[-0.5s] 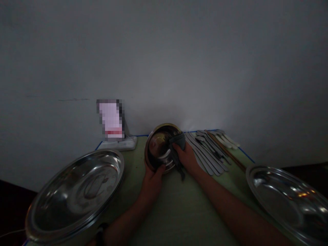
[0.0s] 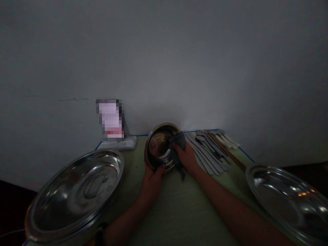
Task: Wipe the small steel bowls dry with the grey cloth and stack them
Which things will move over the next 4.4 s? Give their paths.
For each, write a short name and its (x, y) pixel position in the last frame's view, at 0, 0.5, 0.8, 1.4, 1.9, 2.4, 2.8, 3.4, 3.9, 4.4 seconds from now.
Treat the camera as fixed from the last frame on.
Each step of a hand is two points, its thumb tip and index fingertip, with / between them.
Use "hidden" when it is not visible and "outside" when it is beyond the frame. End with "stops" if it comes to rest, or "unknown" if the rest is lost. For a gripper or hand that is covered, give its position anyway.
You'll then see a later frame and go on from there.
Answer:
grey cloth: (177, 144) (177, 144) (175, 145) (183, 142) (178, 145) (186, 140) (184, 139) (180, 141) stops
left hand: (162, 162)/(155, 149) (163, 162)/(155, 150) (162, 159)/(154, 148) (154, 155)/(156, 151) (160, 159)/(159, 155) (162, 162)/(145, 142) (152, 157)/(150, 149) (160, 161)/(149, 146) (152, 155)/(148, 151) unknown
right hand: (174, 143)/(173, 141) (174, 143)/(173, 141) (170, 145)/(170, 146) (177, 140)/(175, 143) (172, 145)/(172, 144) (180, 145)/(181, 139) (177, 143)/(176, 143) (175, 145)/(175, 141) (173, 147)/(174, 144) (176, 146)/(174, 148)

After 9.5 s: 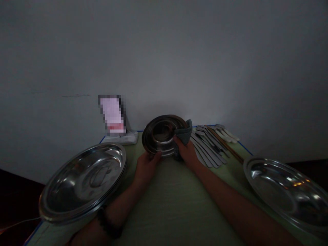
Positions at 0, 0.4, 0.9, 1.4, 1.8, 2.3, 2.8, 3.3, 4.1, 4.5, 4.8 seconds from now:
small steel bowl: (165, 135) (164, 133) (166, 130) (166, 131) (166, 130) (166, 131) (166, 131) (167, 128) stops
left hand: (164, 151)/(164, 152) (164, 150)/(166, 153) (157, 147)/(153, 147) (154, 147)/(151, 147) (156, 147)/(153, 148) (152, 146)/(149, 147) (153, 146)/(150, 148) (159, 149)/(156, 149) (159, 150)/(157, 150) (154, 147)/(152, 149) (158, 148)/(156, 149)

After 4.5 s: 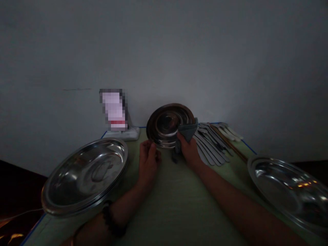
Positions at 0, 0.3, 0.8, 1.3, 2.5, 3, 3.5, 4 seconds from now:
small steel bowl: (170, 126) (170, 124) (171, 125) (170, 125) (170, 124) (169, 127) (167, 137) (165, 136)
left hand: (156, 143)/(154, 145) (160, 145)/(157, 146) (161, 145)/(158, 145) (161, 146)/(158, 145) (162, 145)/(159, 146) (164, 146)/(162, 148) (159, 145)/(153, 145) (164, 152)/(162, 154)
right hand: (177, 132)/(175, 135) (177, 133)/(175, 135) (177, 133)/(175, 134) (177, 132)/(175, 135) (176, 133)/(174, 133) (177, 135)/(178, 133) (178, 140)/(179, 134) (183, 136)/(178, 137)

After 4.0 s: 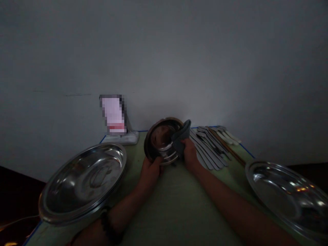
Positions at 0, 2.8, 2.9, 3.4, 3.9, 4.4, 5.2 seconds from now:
small steel bowl: (164, 141) (160, 150) (160, 150) (162, 147) (166, 141) (176, 130) (168, 100)
grey cloth: (181, 136) (178, 141) (178, 140) (178, 138) (185, 121) (185, 104) (196, 98)
left hand: (163, 157)/(161, 159) (158, 161)/(152, 155) (158, 161)/(153, 156) (157, 157)/(151, 146) (161, 149)/(152, 125) (172, 115)/(178, 108) (155, 102)/(154, 79)
right hand: (182, 140)/(177, 142) (174, 143)/(174, 142) (174, 143)/(174, 142) (174, 141)/(174, 139) (179, 130)/(181, 123) (187, 113)/(193, 110) (185, 104)/(186, 101)

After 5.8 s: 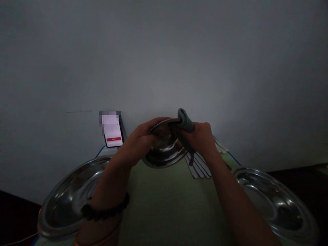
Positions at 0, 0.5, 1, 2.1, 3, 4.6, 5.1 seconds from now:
small steel bowl: (165, 142) (159, 119) (160, 137) (164, 128) (164, 116) (160, 116) (154, 111)
grey cloth: (184, 124) (171, 136) (184, 123) (186, 121) (187, 119) (187, 113) (176, 123)
left hand: (163, 138)/(175, 123) (151, 120)/(141, 102) (160, 134)/(163, 117) (157, 124)/(155, 109) (155, 121)/(155, 113) (146, 107)/(146, 98) (134, 119)/(129, 108)
right hand: (174, 127)/(181, 133) (168, 129)/(164, 134) (174, 130)/(177, 127) (176, 128)/(177, 126) (175, 122)/(173, 121) (182, 117)/(181, 115) (173, 121)/(168, 128)

